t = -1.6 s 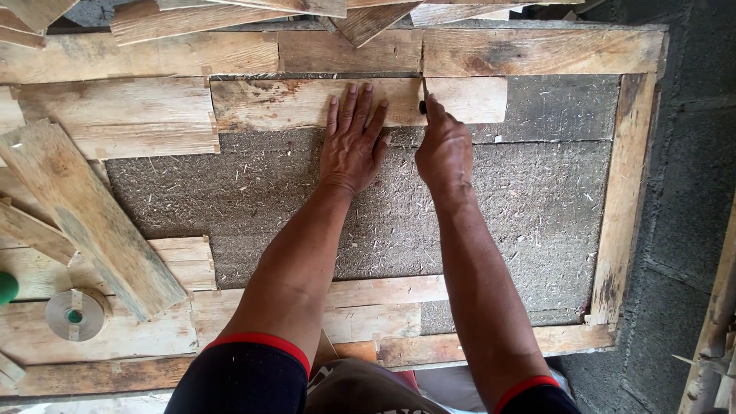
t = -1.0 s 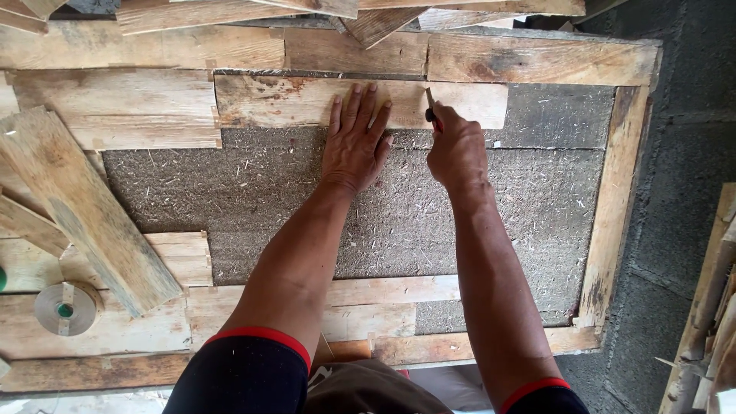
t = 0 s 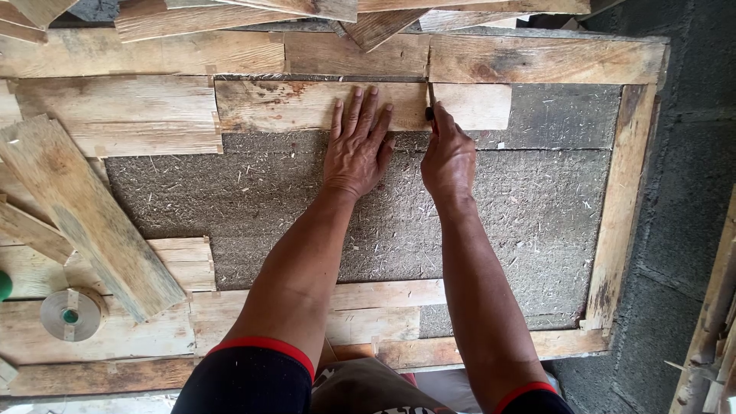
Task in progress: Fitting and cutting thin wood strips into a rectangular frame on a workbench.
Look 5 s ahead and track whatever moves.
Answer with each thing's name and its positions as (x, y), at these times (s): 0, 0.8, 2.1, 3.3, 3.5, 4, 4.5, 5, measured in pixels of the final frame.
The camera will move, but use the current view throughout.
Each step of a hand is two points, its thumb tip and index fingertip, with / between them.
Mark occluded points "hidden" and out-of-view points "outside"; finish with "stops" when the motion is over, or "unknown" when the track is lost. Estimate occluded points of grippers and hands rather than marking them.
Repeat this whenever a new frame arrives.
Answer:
right hand: (439, 131)/(438, 104) (438, 124)/(434, 101) (439, 128)/(438, 103) (439, 123)/(438, 102) (437, 126)/(434, 105) (437, 125)/(433, 104) (433, 119)/(429, 97) (428, 121)/(425, 100)

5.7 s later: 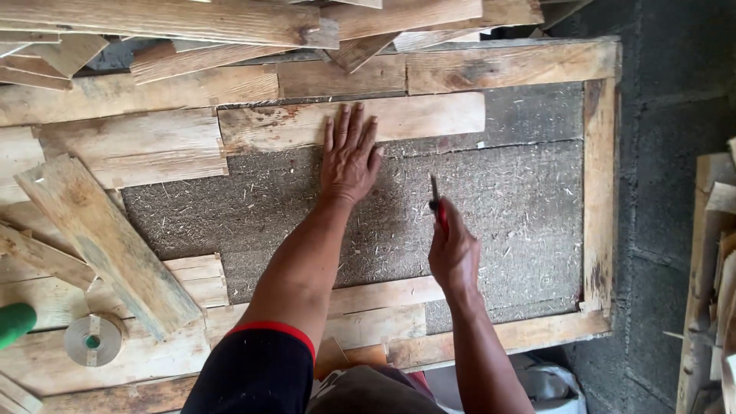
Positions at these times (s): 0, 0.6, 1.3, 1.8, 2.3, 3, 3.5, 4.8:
pale wood veneer strip with dark-stained end: (354, 122) (352, 111) (429, 138) (459, 162) (479, 179) (491, 205) (502, 211) (505, 201)
red utility knife: (439, 213) (459, 305) (471, 341) (509, 334) (525, 347) (511, 323) (507, 276) (489, 189)
left hand: (381, 146)/(374, 112) (318, 117)/(334, 91) (379, 148)/(382, 142) (436, 189)/(433, 181) (459, 211)/(455, 203) (464, 237)/(465, 216) (470, 293)/(476, 277) (465, 309)/(476, 288)
right hand: (445, 217)/(444, 199) (460, 317)/(466, 296) (465, 350)/(476, 328) (502, 341)/(511, 322) (519, 356)/(529, 337) (506, 334)/(515, 313) (505, 286)/(513, 265) (488, 216)/(500, 181)

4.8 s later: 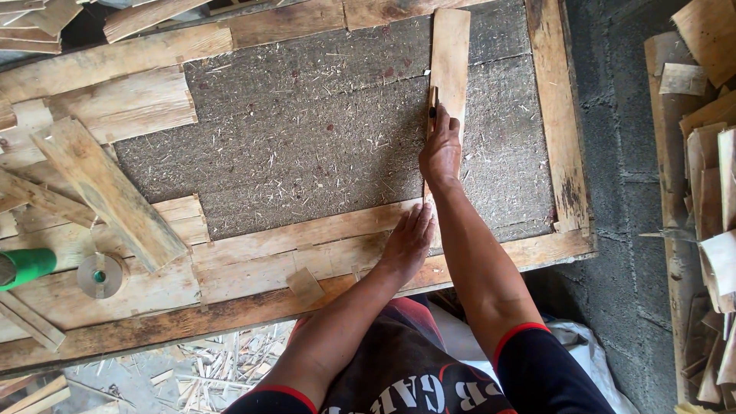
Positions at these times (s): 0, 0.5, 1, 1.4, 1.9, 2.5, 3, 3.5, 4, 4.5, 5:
red utility knife: (434, 113) (431, 112) (433, 111) (433, 112) (434, 110) (433, 111) (432, 124) (431, 137) (431, 148) (429, 161) (429, 172)
right hand: (438, 142)/(443, 103) (443, 136)/(438, 106) (443, 138)/(440, 107) (446, 144)/(442, 103) (446, 132)/(438, 99) (444, 134)/(435, 104) (443, 147)/(435, 117) (443, 156)/(437, 126) (441, 170)/(437, 136) (442, 183)/(435, 152) (429, 195)/(439, 161)

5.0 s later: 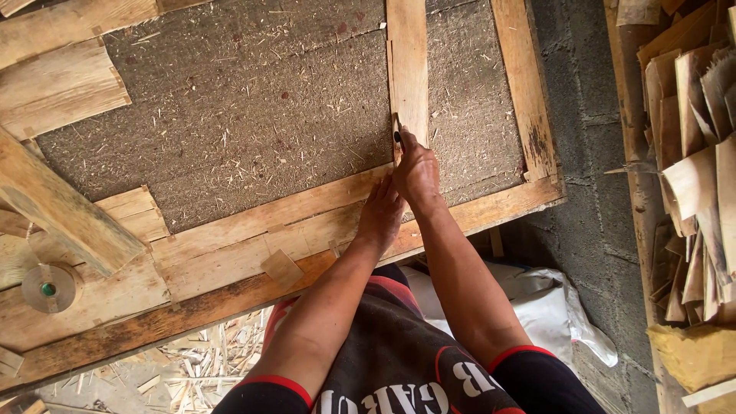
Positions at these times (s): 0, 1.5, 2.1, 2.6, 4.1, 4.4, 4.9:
pale wood veneer strip with dark-stained end: (409, 78) (429, 71) (426, 69) (429, 67) (429, 58) (429, 60) (431, 54)
red utility knife: (399, 138) (417, 106) (412, 107) (415, 118) (418, 147) stops
left hand: (395, 205)/(406, 176) (393, 180)/(417, 156) (410, 186)/(415, 160) (412, 181)/(417, 159) (412, 177)/(418, 154) (405, 175)/(415, 155) (375, 116)/(416, 88)
right hand: (402, 162)/(407, 125) (431, 118)/(423, 93) (426, 125)/(418, 99) (426, 140)/(420, 111) (428, 158)/(424, 139) (428, 162)/(424, 139) (431, 164)/(424, 138)

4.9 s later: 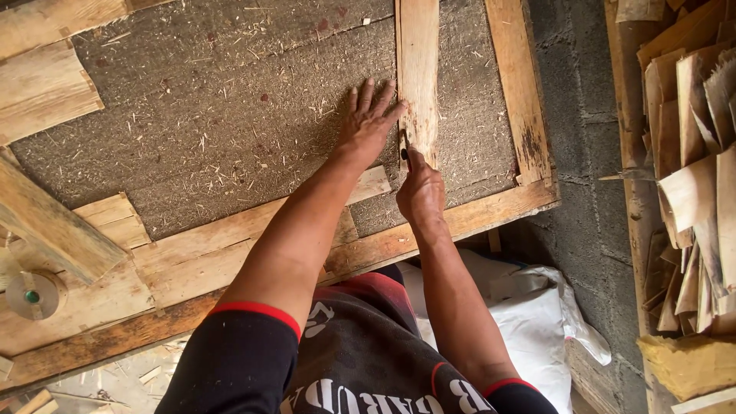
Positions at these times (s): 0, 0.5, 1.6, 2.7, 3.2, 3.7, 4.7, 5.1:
pale wood veneer strip with dark-stained end: (419, 60) (418, 62) (419, 52) (421, 42) (426, 36) (428, 40) (429, 63) (401, 107)
red utility knife: (406, 155) (406, 162) (406, 180) (471, 144) (469, 155) (477, 173) (481, 178) (483, 179)
thin wood sliver: hidden hidden hidden (380, 60) (231, 174) (218, 356) (205, 398) (205, 398)
left hand: (361, 123)/(404, 94) (365, 132)/(406, 100) (363, 127)/(407, 96) (356, 119)/(359, 113) (260, 251)/(253, 247) (211, 358)/(217, 359) (223, 348)/(210, 357) (267, 296)/(269, 287)
right hand: (418, 174)/(412, 147) (419, 181)/(414, 155) (418, 200)/(415, 174) (462, 172)/(472, 140) (443, 162)/(461, 138) (411, 169)/(455, 143) (431, 166)/(432, 168) (358, 225)/(358, 219)

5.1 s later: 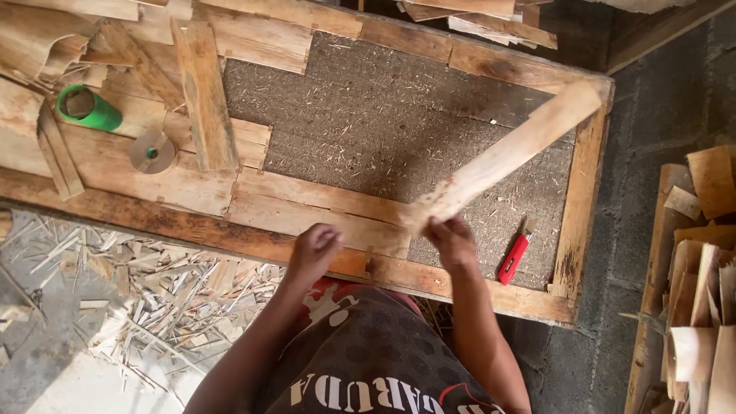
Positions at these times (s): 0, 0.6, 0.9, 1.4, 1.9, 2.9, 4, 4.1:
pale wood veneer strip with dark-stained end: (506, 155) (400, 129) (374, 105) (391, 66) (400, 61) stops
left hand: (340, 236)/(339, 234) (296, 146)/(297, 148) (276, 111)/(276, 108) (301, 56)/(300, 53) (307, 39)/(306, 36) stops
right hand: (433, 220)/(436, 216) (368, 156)/(370, 153) (411, 134)/(415, 130) (405, 137)/(434, 127) (402, 131)/(431, 121) stops

